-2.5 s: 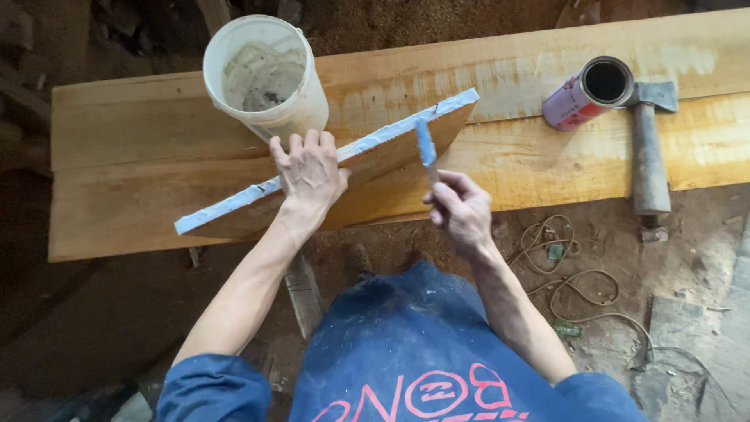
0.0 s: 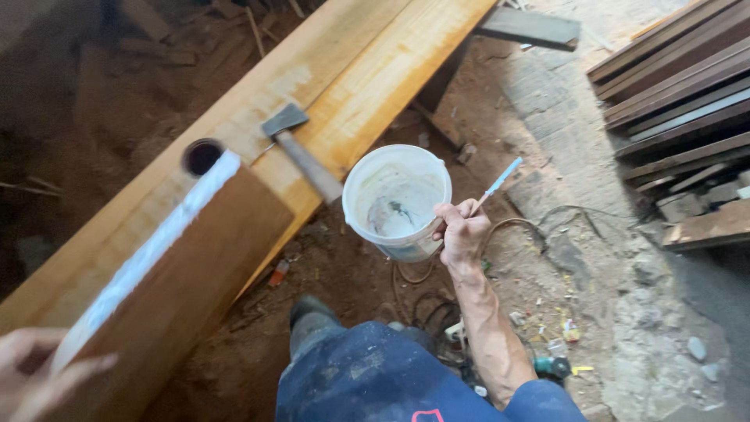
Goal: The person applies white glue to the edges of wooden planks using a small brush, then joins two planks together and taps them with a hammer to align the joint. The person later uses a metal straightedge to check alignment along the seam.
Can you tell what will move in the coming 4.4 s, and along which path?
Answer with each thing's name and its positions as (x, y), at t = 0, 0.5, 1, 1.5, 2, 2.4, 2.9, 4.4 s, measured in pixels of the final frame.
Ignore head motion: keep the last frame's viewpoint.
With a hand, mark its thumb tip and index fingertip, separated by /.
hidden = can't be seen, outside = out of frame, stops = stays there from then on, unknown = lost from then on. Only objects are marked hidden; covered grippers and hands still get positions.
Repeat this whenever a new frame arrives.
short wooden plank: hidden (307, 97) outside (308, 39) (331, 23) (374, 2) outside outside
white plastic glue bucket: (397, 202) (461, 90) outside outside outside stops
glue spreading stick: (495, 188) (557, 80) outside outside outside outside outside outside
right hand: (441, 204)/(460, 216) (512, 90)/(525, 104) outside outside outside outside outside outside

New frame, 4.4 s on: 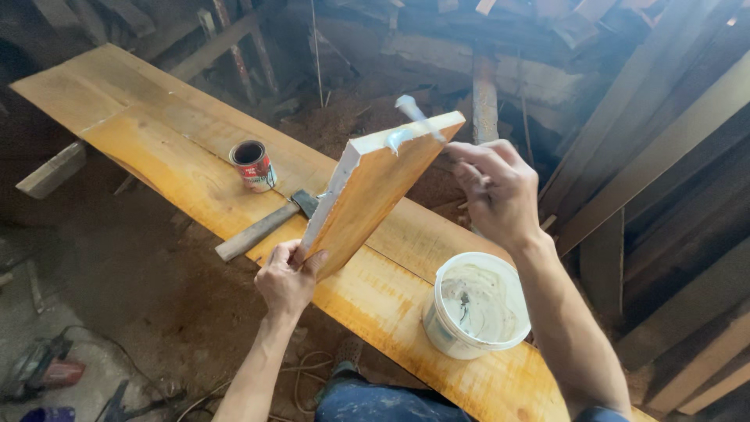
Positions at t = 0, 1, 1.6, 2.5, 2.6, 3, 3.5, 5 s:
short wooden plank: (369, 193) (376, 193) (373, 193) (379, 194) (377, 195) (376, 196) (366, 201) (386, 177)
glue spreading stick: (427, 125) (464, 125) (480, 130) (396, 123) (417, 126) (507, 131) (364, 139) (527, 317)
left hand: (325, 253)/(302, 250) (328, 253)/(303, 247) (328, 251)/(302, 245) (335, 247)/(312, 243) (333, 249)/(310, 244) (331, 248)/(308, 242) (332, 246)/(309, 242) (349, 222)/(332, 213)
right hand: (460, 166)/(454, 147) (491, 162)/(486, 143) (498, 160)/(492, 145) (434, 170)/(427, 147) (452, 161)/(444, 141) (523, 156)/(522, 142) (428, 162)/(406, 146) (518, 329)/(513, 322)

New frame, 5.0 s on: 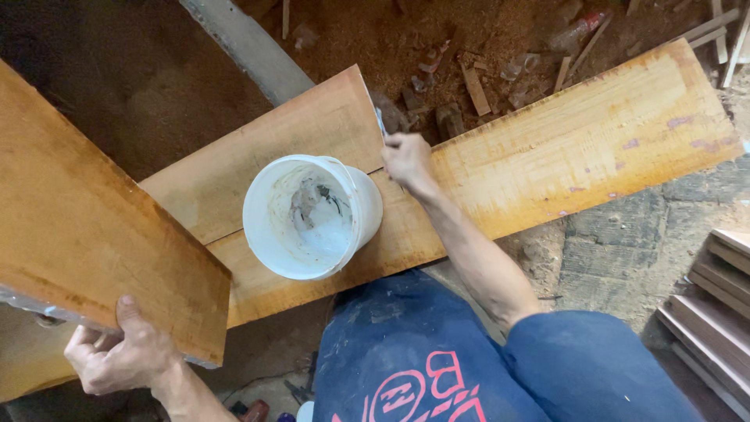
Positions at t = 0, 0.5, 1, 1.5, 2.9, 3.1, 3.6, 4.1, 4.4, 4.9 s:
short wooden plank: (88, 229) (112, 220) (120, 210) (164, 210) (180, 361) (151, 396) outside outside outside outside
white plastic glue bucket: (311, 216) (311, 216) (311, 216) (311, 216) (321, 214) (275, 254) outside (277, 390) (250, 419) outside
glue spreading stick: (382, 127) (388, 134) (370, 103) (398, 130) (362, 202) (325, 231) (253, 384) (310, 346) (282, 364) outside
left hand: (130, 307)/(104, 326) (144, 294)/(121, 307) (173, 284)/(148, 300) (177, 260)/(155, 270) (193, 396)/(175, 402) outside outside outside outside outside
right hand: (385, 148)/(379, 144) (392, 152)/(391, 145) (379, 106)/(376, 101) (409, 144)/(406, 134) (381, 194)/(393, 186) (345, 224)/(356, 218) (249, 357)/(247, 347) (303, 335)/(306, 327) (279, 356)/(281, 348) outside

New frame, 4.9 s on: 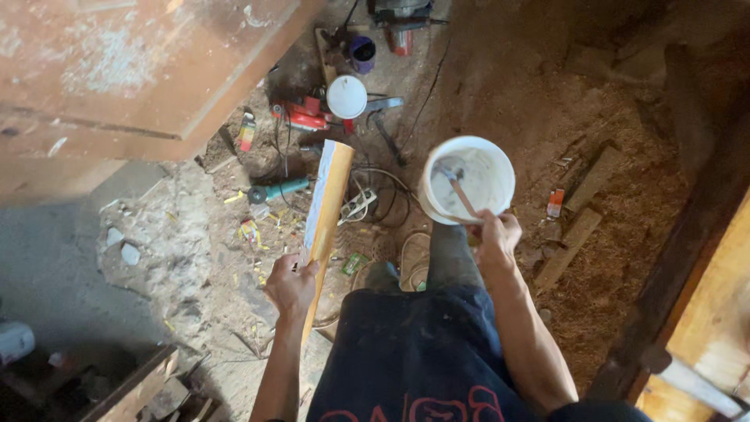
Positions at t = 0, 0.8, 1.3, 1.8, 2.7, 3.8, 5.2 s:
short wooden plank: (322, 229) (386, 102) (416, 23) (432, 9) outside outside outside
white plastic glue bucket: (466, 181) (479, 64) outside outside outside stops
glue spreading stick: (461, 193) (478, 71) outside outside hidden hidden hidden
hatchet with wooden handle: (703, 389) (703, 389) (703, 389) (703, 389) (703, 389) (703, 389) outside
left hand: (316, 262)/(298, 258) (385, 131)/(366, 129) (419, 65)/(402, 66) (448, 27)/(434, 33) (456, 29)/(433, 42) (698, 330)/(642, 336) outside
right hand: (481, 212)/(487, 217) (495, 80)/(501, 85) outside/(524, 0) outside (463, 54)/(442, 62) (498, 406)/outside outside

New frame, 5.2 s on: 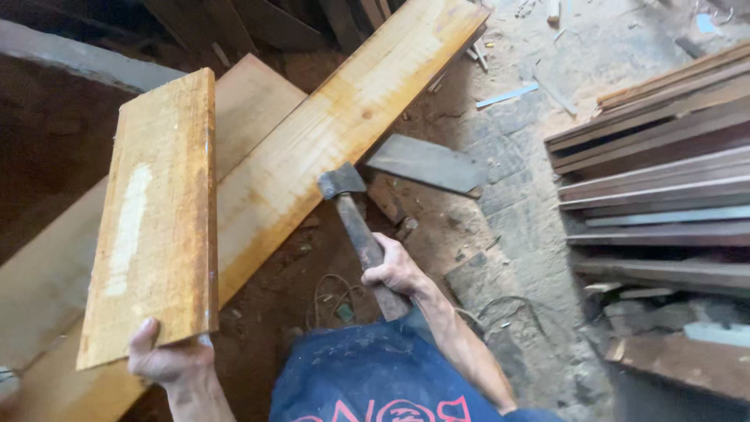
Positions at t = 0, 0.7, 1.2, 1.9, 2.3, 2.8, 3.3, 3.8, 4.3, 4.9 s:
short wooden plank: (158, 217) (358, 85) (386, 85) outside outside outside (330, 13) (334, 25) (336, 20) outside
hatchet with wooden handle: (361, 234) (530, 96) (497, 27) (448, 41) (423, 49) stops
left hand: (154, 321)/(141, 284) (378, 150)/(347, 134) (442, 132)/(419, 136) outside/(493, 2) outside (423, 4)/(416, 24) (396, 30)/(390, 39) stops
right hand: (365, 280)/(362, 247) (535, 140)/(516, 118) (522, 56)/(489, 44) outside outside outside outside outside/(323, 5) outside/(320, 5) outside/(319, 7)

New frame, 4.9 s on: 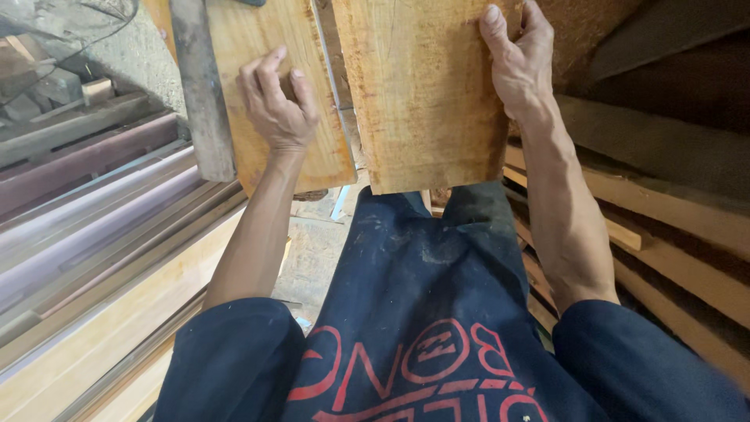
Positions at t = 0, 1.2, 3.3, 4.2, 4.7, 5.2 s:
short wooden plank: (428, 70) (416, 22) (429, 44) hidden hidden (405, 40)
hatchet with wooden handle: (203, 76) (203, 76) (194, 20) (484, 240) (521, 176) (532, 146)
left hand: (295, 72)/(279, 50) (302, 63)/(294, 43) outside unknown
right hand: (487, 20)/(488, 6) (476, 15)/(485, 6) (180, 112)/(183, 46) (466, 244)/(474, 211) (506, 159)/(527, 118) (511, 136)/(527, 95)

